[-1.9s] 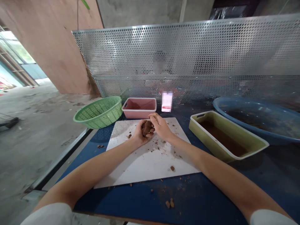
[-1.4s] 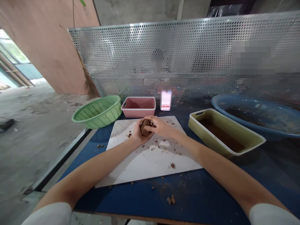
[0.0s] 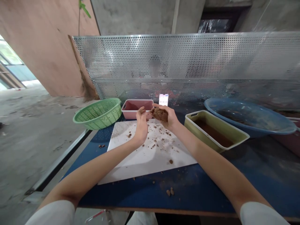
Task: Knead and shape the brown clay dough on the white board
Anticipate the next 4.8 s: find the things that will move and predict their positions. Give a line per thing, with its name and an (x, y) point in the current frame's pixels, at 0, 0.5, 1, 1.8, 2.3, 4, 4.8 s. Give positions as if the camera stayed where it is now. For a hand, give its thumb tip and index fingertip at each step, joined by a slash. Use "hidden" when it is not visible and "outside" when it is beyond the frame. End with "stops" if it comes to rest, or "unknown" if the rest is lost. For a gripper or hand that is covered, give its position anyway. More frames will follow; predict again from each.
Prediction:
brown clay lump: (160, 114) (157, 120) (156, 124) (142, 123) (151, 135) (145, 138) (145, 135)
left hand: (146, 112)/(145, 109) (140, 113)/(141, 113) (151, 121)/(154, 122) (139, 115)/(144, 116) (151, 118)/(156, 129) unknown
right hand: (158, 107)/(153, 106) (157, 104)/(154, 117) (156, 109)/(154, 120) (163, 151)/(165, 149) (150, 131)/(153, 128) (139, 146)/(140, 136) (151, 122)/(149, 128)

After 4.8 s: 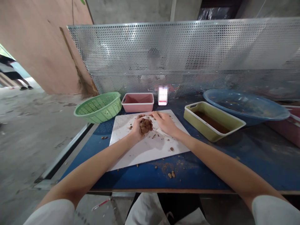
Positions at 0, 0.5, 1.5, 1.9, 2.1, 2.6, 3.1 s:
brown clay lump: (146, 126) (155, 127) (152, 129) (147, 126) stops
left hand: (147, 118)/(145, 115) (152, 119)/(151, 114) (142, 119)/(144, 114) (135, 114)/(139, 115) (136, 113)/(141, 114) (139, 114)/(144, 116) (143, 116)/(150, 120)
right hand: (152, 112)/(149, 118) (152, 114)/(149, 117) (150, 117)/(145, 126) (141, 127)/(141, 123) (142, 126)/(142, 124) (144, 127)/(145, 125) (147, 120)/(147, 122)

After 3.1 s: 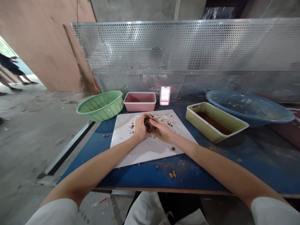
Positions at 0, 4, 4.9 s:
brown clay lump: (150, 124) (157, 119) (151, 123)
left hand: (145, 115)/(151, 119) (150, 109)/(155, 112) unknown
right hand: (149, 120)/(148, 121) (153, 116)/(149, 112) (146, 120)/(147, 124)

